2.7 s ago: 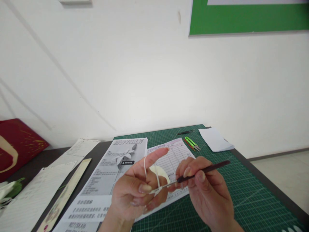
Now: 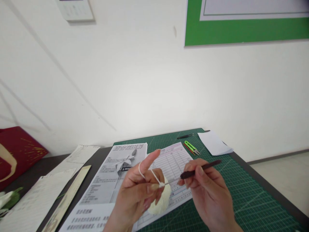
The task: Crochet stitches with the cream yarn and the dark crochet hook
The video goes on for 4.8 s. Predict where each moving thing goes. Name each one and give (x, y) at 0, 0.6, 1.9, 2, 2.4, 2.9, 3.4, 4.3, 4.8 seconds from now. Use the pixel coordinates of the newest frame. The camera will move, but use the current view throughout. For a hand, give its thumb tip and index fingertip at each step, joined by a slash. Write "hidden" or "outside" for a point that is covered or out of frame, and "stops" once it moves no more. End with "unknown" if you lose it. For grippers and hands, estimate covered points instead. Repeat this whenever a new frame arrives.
dark-handled crochet hook: (190, 173) (186, 167) (187, 174) (187, 174) (186, 173) (181, 165) (186, 185) (177, 175) (179, 176)
cream yarn crochet piece: (161, 185) (164, 172) (155, 179) (155, 180) (155, 184) (162, 173) (163, 170) (146, 180) (146, 186)
left hand: (154, 184)/(159, 152) (166, 175)/(163, 154) (151, 181)/(163, 152) (150, 182)/(163, 153) (152, 186)/(164, 158) (164, 179)/(167, 157) (164, 170)/(160, 148) (142, 185)/(148, 158) (141, 193)/(154, 165)
right hand: (197, 168)/(190, 171) (184, 165)/(179, 162) (191, 174)/(188, 171) (191, 174)/(187, 173) (192, 170)/(189, 170) (183, 162)/(178, 160) (176, 182)/(173, 172) (179, 177)/(177, 172) (184, 178)/(182, 175)

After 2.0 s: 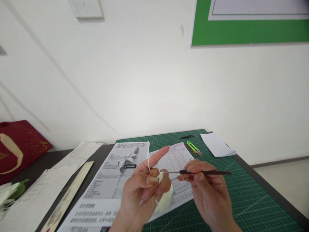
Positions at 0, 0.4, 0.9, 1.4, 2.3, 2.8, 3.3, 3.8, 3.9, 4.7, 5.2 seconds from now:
dark-handled crochet hook: (192, 172) (192, 172) (185, 163) (191, 183) (182, 173) (184, 174) (186, 174) (185, 163) (187, 163) (182, 167) (182, 166)
cream yarn crochet piece: (160, 177) (161, 181) (167, 171) (167, 168) (153, 177) (152, 182) (152, 187) (164, 175) (165, 173) (171, 171) (174, 171)
left hand: (156, 179)/(168, 151) (158, 183)/(170, 155) (169, 176)/(172, 155) (169, 167)/(165, 146) (148, 181)/(155, 155) (147, 188)/(161, 161) (148, 191)/(159, 166) (167, 179)/(171, 162) (166, 177)/(171, 158) (175, 176)/(174, 146) (175, 175)/(175, 148)
right hand: (196, 172)/(193, 172) (198, 168)/(195, 169) (187, 160)/(182, 158) (180, 180)/(178, 170) (184, 175)/(182, 170) (190, 176)/(187, 174) (194, 174)/(191, 176) (188, 161)/(183, 158) (188, 160)/(184, 158) (178, 167)/(173, 165) (182, 167)/(177, 166)

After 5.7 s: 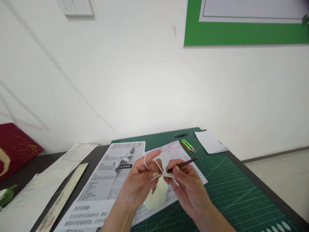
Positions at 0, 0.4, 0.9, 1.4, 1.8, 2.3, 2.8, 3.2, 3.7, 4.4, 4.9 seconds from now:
dark-handled crochet hook: (175, 168) (175, 168) (172, 170) (173, 171) (172, 171) (172, 166) (185, 171) (180, 183) (177, 173) (186, 179) (187, 203)
cream yarn crochet piece: (167, 175) (168, 175) (164, 175) (164, 179) (156, 182) (157, 176) (159, 163) (155, 173) (151, 187) (151, 189) (150, 184)
left hand: (157, 172)/(159, 152) (162, 183)/(168, 156) (158, 173)/(159, 150) (156, 178)/(161, 149) (153, 176)/(161, 152) (152, 176)/(156, 149) (156, 165)/(152, 145) (148, 173)/(149, 140) (142, 188)/(151, 152) (142, 189)/(153, 153) (143, 184)/(153, 148)
right hand: (175, 169)/(172, 167) (174, 169)/(172, 167) (172, 172)/(170, 170) (173, 175)/(171, 173) (173, 171)/(170, 168) (174, 165)/(172, 162) (176, 171)/(176, 165) (172, 184)/(174, 180) (183, 170)/(178, 170) (192, 182)/(185, 181) (186, 211)/(178, 204)

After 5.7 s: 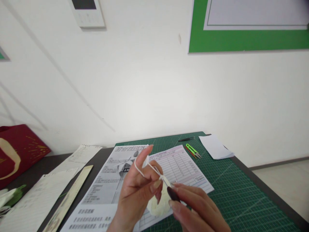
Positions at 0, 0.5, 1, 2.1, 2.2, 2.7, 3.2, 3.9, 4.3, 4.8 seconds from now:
dark-handled crochet hook: (175, 197) (201, 189) (190, 171) (189, 180) (191, 179) (191, 176) (185, 167) (184, 194) (191, 179) (191, 177)
cream yarn crochet piece: (162, 179) (161, 179) (165, 180) (161, 174) (160, 174) (158, 179) (164, 177) (165, 173) (161, 176) (158, 179)
left hand: (156, 180)/(147, 146) (155, 181)/(152, 147) (160, 180)/(156, 151) (157, 175)/(164, 147) (156, 177)/(163, 147) (152, 181)/(164, 149) (164, 182)/(165, 157) (164, 176)/(164, 149) (157, 180)/(168, 151) (151, 181)/(165, 153)
right hand: (176, 212)/(172, 207) (200, 191)/(193, 187) (196, 168)/(190, 168) (191, 185)/(189, 179) (192, 183)/(191, 176) (197, 178)/(195, 175) (188, 165)/(183, 162) (179, 195)/(177, 188) (192, 182)/(191, 176) (197, 179)/(195, 174)

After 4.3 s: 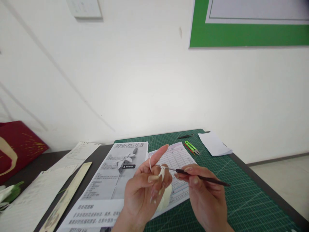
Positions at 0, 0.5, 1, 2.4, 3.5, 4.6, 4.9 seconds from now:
dark-handled crochet hook: (191, 175) (192, 173) (184, 164) (183, 172) (183, 178) (184, 167) (192, 174)
cream yarn crochet piece: (162, 173) (159, 176) (166, 175) (174, 179) (168, 179) (166, 172) (169, 167)
left hand: (158, 176)/(168, 148) (152, 178)/(165, 149) (170, 178)/(168, 147) (167, 177)/(170, 150) (162, 178)/(165, 148) (162, 174)/(152, 140) (165, 172)/(157, 147)
right hand: (193, 179)/(191, 172) (198, 176)/(196, 171) (188, 163)/(184, 160) (181, 175)/(180, 171) (170, 184)/(171, 167) (188, 168)/(185, 164) (184, 176)/(188, 170)

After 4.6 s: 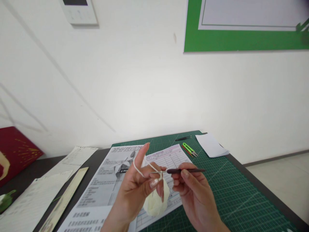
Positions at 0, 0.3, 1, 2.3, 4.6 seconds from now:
dark-handled crochet hook: (179, 171) (186, 178) (174, 180) (185, 184) hidden
cream yarn crochet piece: (160, 176) (163, 171) (160, 186) (156, 202) (158, 188)
left hand: (156, 179)/(147, 144) (160, 177)/(152, 151) (154, 185)/(144, 142) (148, 199)/(147, 150) (149, 187)/(141, 144)
right hand: (183, 171)/(180, 167) (179, 179)/(182, 174) (179, 181)/(177, 175) (192, 177)/(187, 180) unknown

